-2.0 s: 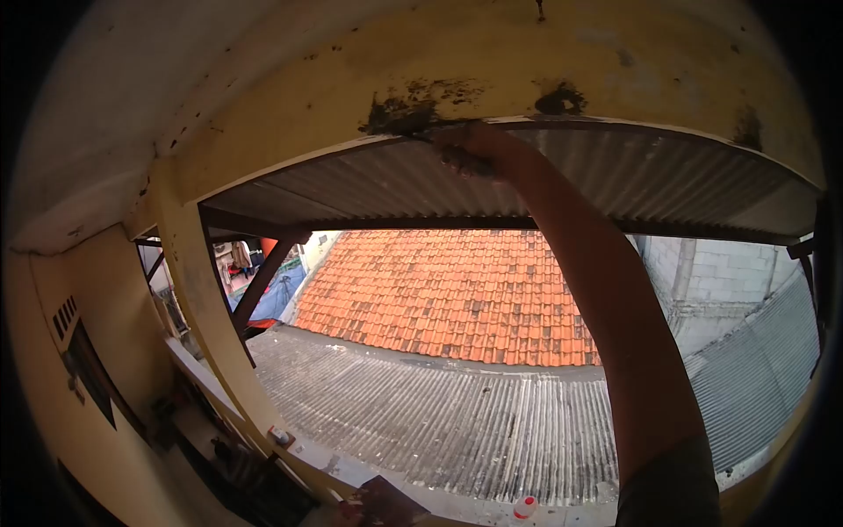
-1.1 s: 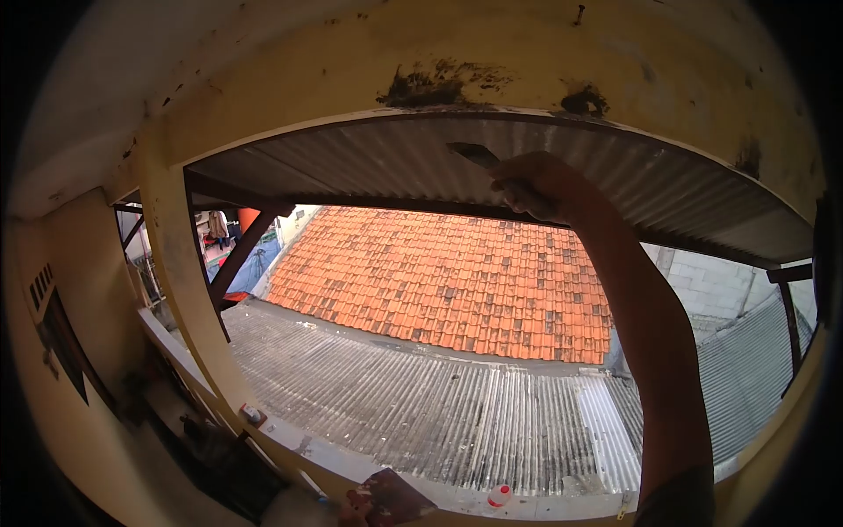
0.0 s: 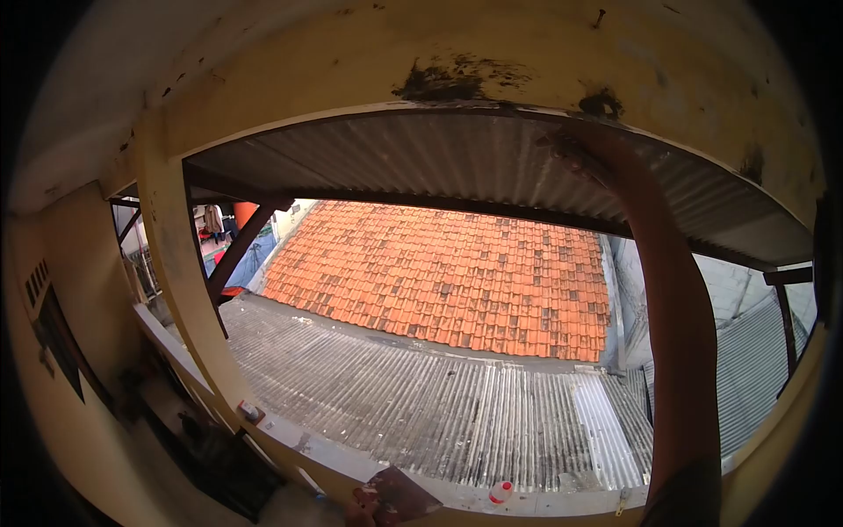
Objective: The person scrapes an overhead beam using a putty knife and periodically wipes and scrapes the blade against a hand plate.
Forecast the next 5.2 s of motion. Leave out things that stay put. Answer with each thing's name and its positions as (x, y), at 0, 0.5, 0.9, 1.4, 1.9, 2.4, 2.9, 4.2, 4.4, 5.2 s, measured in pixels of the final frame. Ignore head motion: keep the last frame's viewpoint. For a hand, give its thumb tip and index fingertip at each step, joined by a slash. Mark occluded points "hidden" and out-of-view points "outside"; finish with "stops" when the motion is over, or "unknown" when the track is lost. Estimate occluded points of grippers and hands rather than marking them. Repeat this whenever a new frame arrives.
putty knife: (540, 120) (514, 122) (492, 97) (499, 230) (512, 362) (498, 383) (499, 380) (452, 103) (483, 105) (451, 108)
stained reddish hand plate: (400, 495) (444, 439) (440, 278) (434, 284) (403, 330) (396, 353) (430, 363) (414, 465) (415, 472) (382, 489)
left hand: (377, 500)/(378, 494) (415, 440)/(414, 422) (407, 279)/(412, 262) (376, 283)/(396, 273) (343, 320)/(365, 311) (383, 394)/(377, 355) (395, 398)/(431, 367) (401, 474)/(408, 456) (398, 482)/(404, 465) (369, 500)/(369, 488)
right hand: (563, 139)/(552, 145) (511, 137)/(518, 121) (495, 109)/(500, 86) (521, 264)/(501, 229) (528, 374)/(503, 356) (513, 394)/(496, 368) (510, 392)/(493, 367) (482, 80)/(474, 83) (525, 79)/(513, 95) (479, 97)/(458, 107)

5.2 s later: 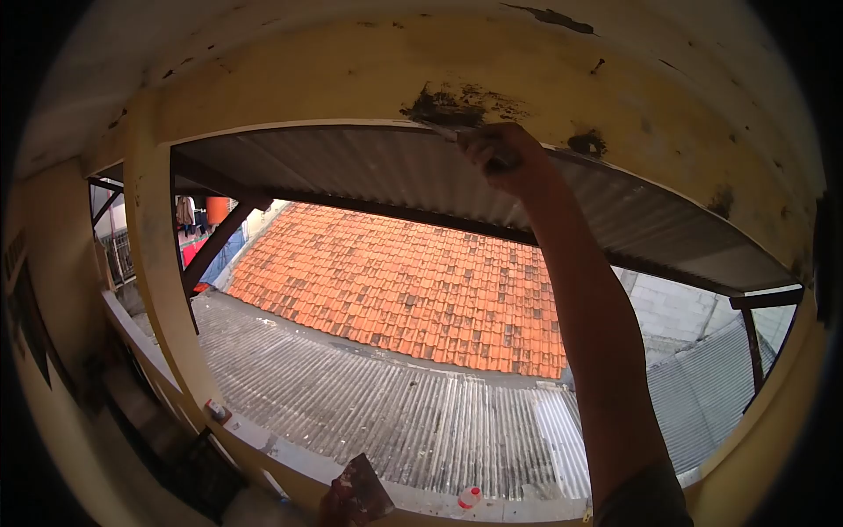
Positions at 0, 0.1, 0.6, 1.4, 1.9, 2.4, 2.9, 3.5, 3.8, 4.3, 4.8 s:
putty knife: (456, 134) (463, 135) (549, 145) (492, 347) (453, 434) (511, 412) (470, 431) (457, 440) (450, 445) (451, 458) (473, 441)
stained reddish hand plate: (362, 490) (361, 491) (379, 501) (399, 404) (365, 415) (351, 444) (422, 486) (405, 474) (364, 457) (379, 449) (414, 414)
left hand: (350, 501)/(350, 489) (351, 503)/(348, 492) (371, 510)/(368, 493) (347, 406)/(362, 389) (324, 421)/(332, 403) (324, 449)/(326, 433) (377, 482)/(394, 469) (362, 480)/(367, 459) (321, 469)/(319, 443) (370, 481)/(365, 451) (380, 448)/(409, 427)
right hand: (483, 128)/(462, 134) (500, 127)/(475, 132) (586, 139)/(578, 133) (453, 411)/(439, 384) (462, 441)/(448, 430) (509, 430)/(498, 425) (476, 449)/(473, 447) (446, 481)/(442, 472) (459, 458)/(459, 448) (454, 473)/(468, 451) (475, 453)/(490, 435)

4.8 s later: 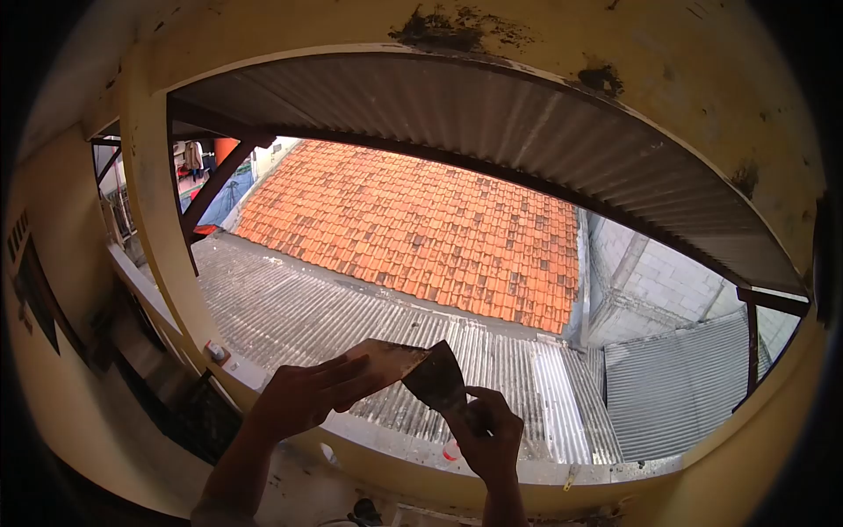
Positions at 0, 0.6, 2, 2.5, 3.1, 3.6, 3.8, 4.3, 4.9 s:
putty knife: (448, 398) (502, 381) (432, 72) (454, 66) (534, 91) (516, 140) (468, 233) (433, 319) (419, 368)
stained reddish hand plate: (385, 361) (377, 355) (341, 432) (347, 431) (337, 424) (366, 426) (370, 398) (349, 368) (369, 382)
left hand: (347, 395)/(376, 376) (351, 362)/(354, 350) (317, 436)/(318, 429) (328, 434)/(329, 428) (325, 432)/(328, 430) (346, 426)/(353, 429) (350, 404)/(354, 391) (316, 382)/(321, 361) (335, 394)/(336, 368)
right hand: (448, 412)/(467, 394) (498, 396)/(516, 382) (434, 88)/(443, 98) (451, 73)/(470, 78) (535, 99)/(540, 108) (520, 173)/(531, 159) (472, 265)/(484, 227) (412, 338)/(430, 323) (411, 369)/(420, 357)

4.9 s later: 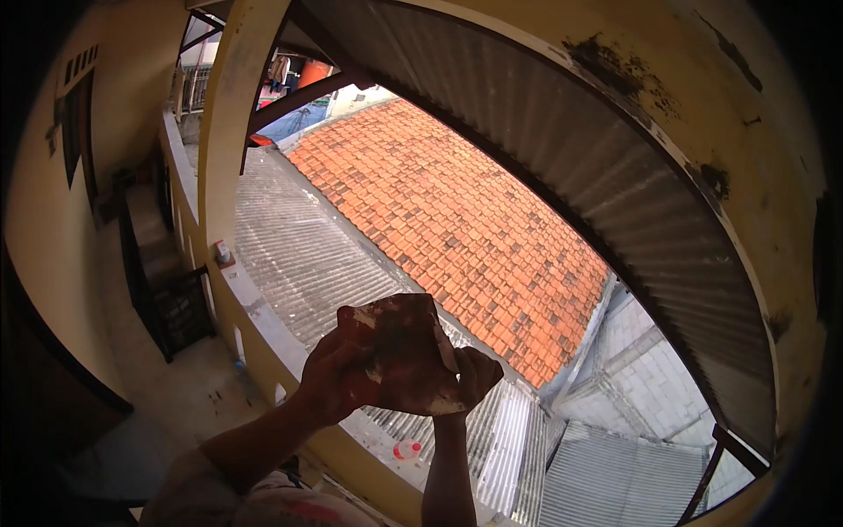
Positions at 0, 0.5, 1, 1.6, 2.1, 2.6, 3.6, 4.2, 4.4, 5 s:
putty knife: (450, 361) (490, 339) (599, 151) (622, 71) (616, 64) (662, 90) (682, 120) (538, 384) (458, 397) (437, 376)
stained reddish hand plate: (402, 354) (359, 335) (360, 375) (360, 377) (374, 384) (363, 382) (359, 384) (363, 325) (358, 320) (383, 343)
left hand: (362, 351)/(372, 325) (323, 337)/(326, 309) (331, 379)/(333, 352) (336, 382)/(339, 363) (350, 387)/(355, 369) (341, 386)/(344, 369) (336, 384)/(340, 369) (339, 338)/(349, 312) (330, 352)/(341, 329) (334, 384)/(370, 355)
right hand: (441, 358)/(456, 350) (482, 354)/(486, 342) (599, 138)/(611, 140) (632, 70)/(654, 85) (612, 53)/(639, 74) (665, 83)/(695, 98) (685, 114)/(707, 136) (520, 391)/(521, 400) (456, 401)/(462, 406) (429, 383)/(432, 390)

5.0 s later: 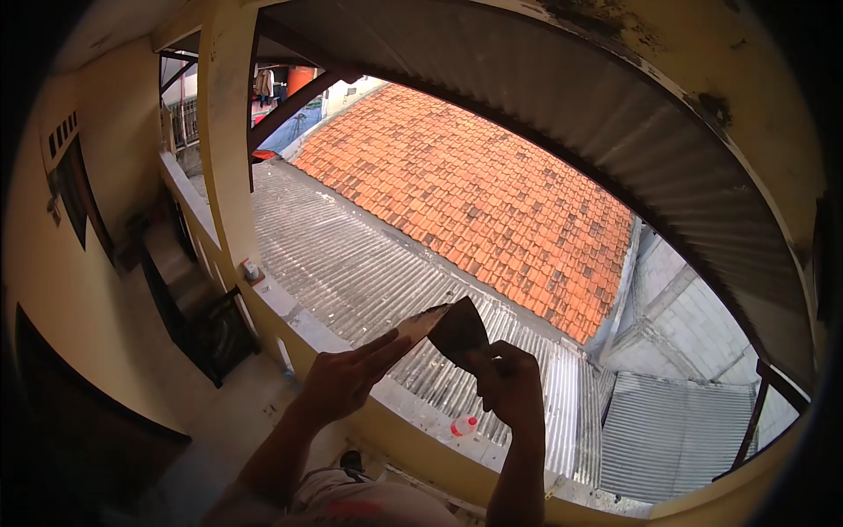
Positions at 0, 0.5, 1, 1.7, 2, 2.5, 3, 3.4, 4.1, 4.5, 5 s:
putty knife: (472, 350) (495, 298) (620, 67) (624, 31) (652, 26) (583, 18) (635, 42) (655, 121) (553, 295) (498, 359) (599, 139)
stained reddish hand plate: (414, 328) (368, 293) (400, 373) (404, 377) (384, 387) (409, 393) (403, 391) (404, 394) (446, 330) (419, 308) (384, 353)
left hand: (374, 377)/(403, 342) (334, 336)/(357, 308) (381, 395)/(396, 372) (386, 390)/(402, 370) (374, 399)/(387, 379) (398, 403)/(411, 383) (391, 404)/(400, 382) (390, 387)/(399, 365) (404, 339)/(409, 317) (378, 317)/(379, 283) (354, 369)/(358, 351)
right hand: (465, 359)/(470, 365) (504, 303)/(498, 305) (623, 81)/(618, 44) (664, 58)/(634, 20) (674, 50)/(646, 8) (615, 40)/(590, 12) (672, 76)/(642, 36) (651, 168)/(647, 129) (496, 363)/(500, 330) (496, 373)/(497, 355) (591, 142)/(592, 133)

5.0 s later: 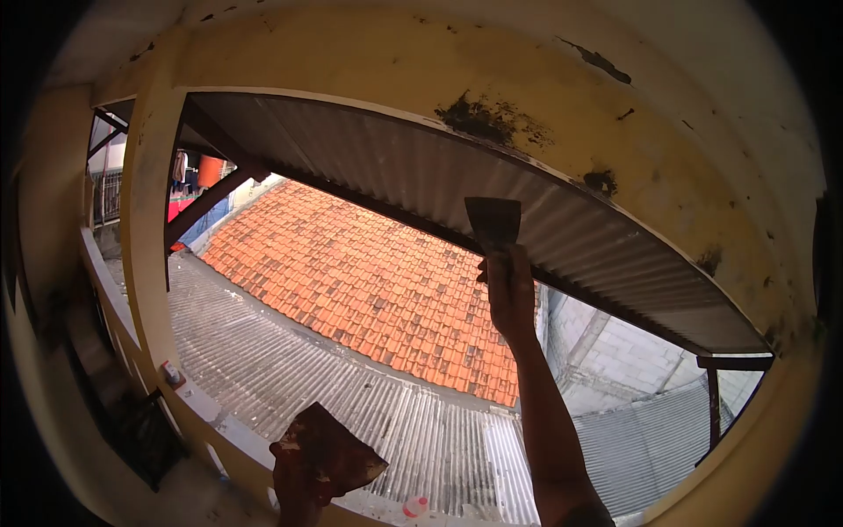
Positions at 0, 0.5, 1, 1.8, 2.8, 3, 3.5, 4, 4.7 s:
putty knife: (497, 241) (465, 158) (470, 164) (472, 158) (491, 161) (485, 173) (457, 150) (517, 170) (517, 160)
stained reddish hand plate: (329, 453) (294, 471) (282, 461) (288, 463) (286, 465) (277, 463) (300, 467) (276, 462) (318, 477)
left hand: (305, 471)/(304, 454) (275, 485)/(265, 471) (269, 484)/(262, 469) (278, 483)/(262, 465) (274, 485)/(257, 469) (271, 483)/(256, 467) (283, 484)/(271, 469) (263, 473)/(253, 460) (307, 485)/(298, 469)
right hand: (490, 246)/(490, 236) (464, 176)/(466, 168) (467, 176)/(469, 171) (464, 168)/(465, 164) (485, 165)/(487, 160) (480, 183)/(479, 181) (461, 162)/(466, 154) (524, 185)/(531, 179) (511, 166)/(525, 173)

